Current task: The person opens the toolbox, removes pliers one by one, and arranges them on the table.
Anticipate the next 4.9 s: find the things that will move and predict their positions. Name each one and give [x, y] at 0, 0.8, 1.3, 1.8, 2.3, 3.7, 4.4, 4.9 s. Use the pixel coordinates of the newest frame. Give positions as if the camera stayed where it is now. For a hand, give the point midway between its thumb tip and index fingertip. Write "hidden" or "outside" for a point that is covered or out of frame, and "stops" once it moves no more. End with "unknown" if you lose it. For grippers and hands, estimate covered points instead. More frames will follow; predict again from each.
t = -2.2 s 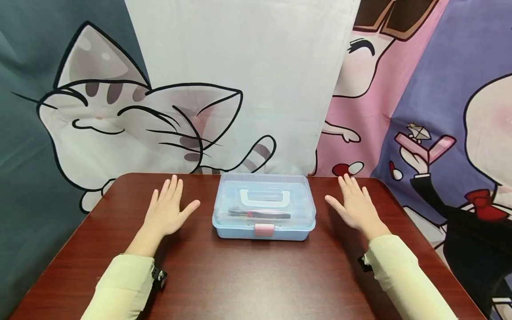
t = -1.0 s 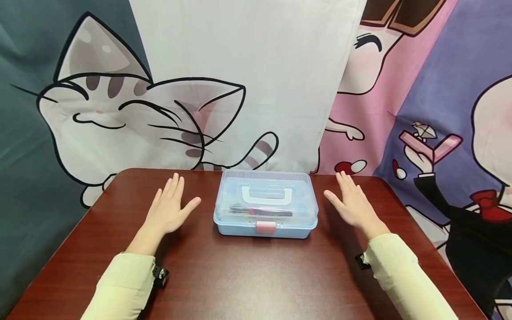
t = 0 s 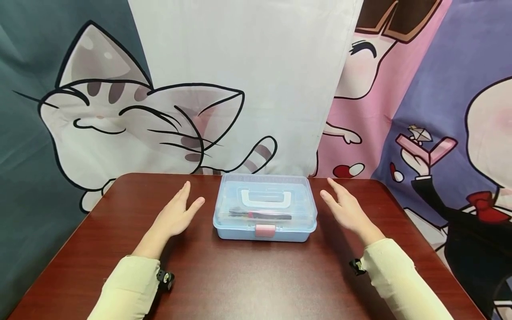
left hand: [193, 191] [208, 189] [216, 186] [223, 194] stops
right hand: [326, 185] [322, 187] [317, 188] [312, 193] [295, 214] [268, 225] stops

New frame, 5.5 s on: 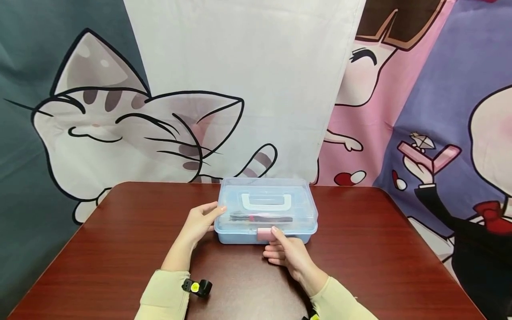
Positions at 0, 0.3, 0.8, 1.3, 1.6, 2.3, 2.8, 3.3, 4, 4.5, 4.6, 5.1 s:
left hand: [220, 204] [220, 205] [220, 204] [220, 204] [220, 204] [220, 204] [221, 205] [220, 204] [223, 214] stops
right hand: [270, 237] [269, 236] [271, 233] [270, 237] [272, 237] [273, 249] [267, 253] [275, 241] [308, 209] [306, 213] [305, 214] [302, 220]

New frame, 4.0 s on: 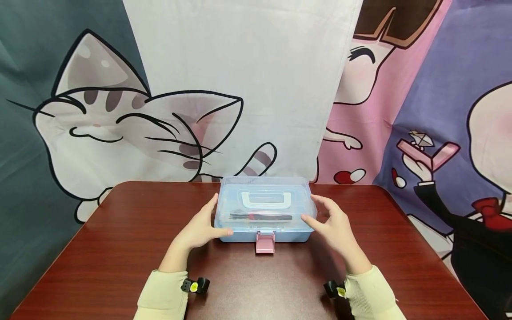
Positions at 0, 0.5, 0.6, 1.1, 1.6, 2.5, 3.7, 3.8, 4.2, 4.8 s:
left hand: [223, 212] [224, 213] [224, 214] [224, 214] [224, 213] [222, 201] [223, 186] [224, 185] [223, 181] [222, 177]
right hand: [307, 208] [306, 211] [305, 212] [302, 219] [302, 218] [310, 205] [313, 187] [314, 186] [315, 184] [316, 178]

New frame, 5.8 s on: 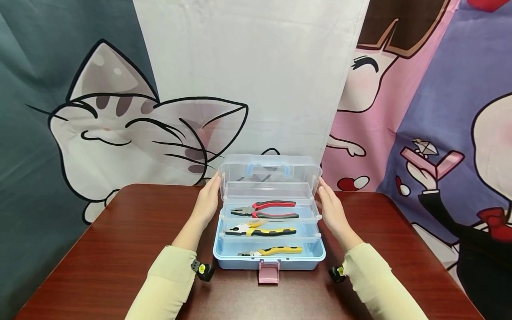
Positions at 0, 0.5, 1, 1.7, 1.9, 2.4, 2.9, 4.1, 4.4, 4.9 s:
left hand: [218, 173] [215, 186] stops

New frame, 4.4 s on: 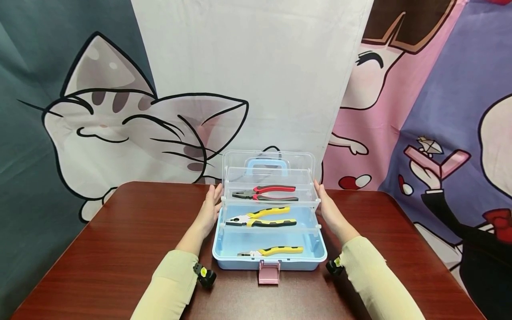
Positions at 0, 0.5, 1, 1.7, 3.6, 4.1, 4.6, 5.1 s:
right hand: [316, 182] [316, 182] [314, 180] [313, 184] [310, 189] stops

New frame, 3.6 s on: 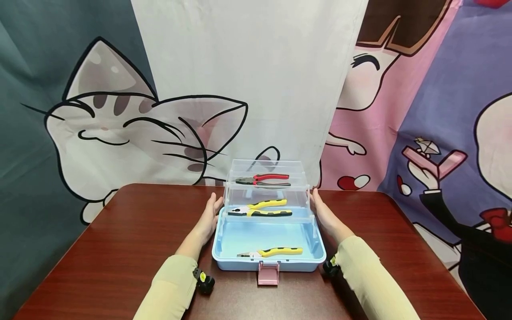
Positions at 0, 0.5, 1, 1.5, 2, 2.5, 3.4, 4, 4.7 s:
left hand: [218, 197] [221, 200] [224, 211] [221, 218] stops
right hand: [309, 190] [308, 191] [309, 192] [309, 193] [309, 195] [306, 191] [287, 187] [280, 185] [280, 186]

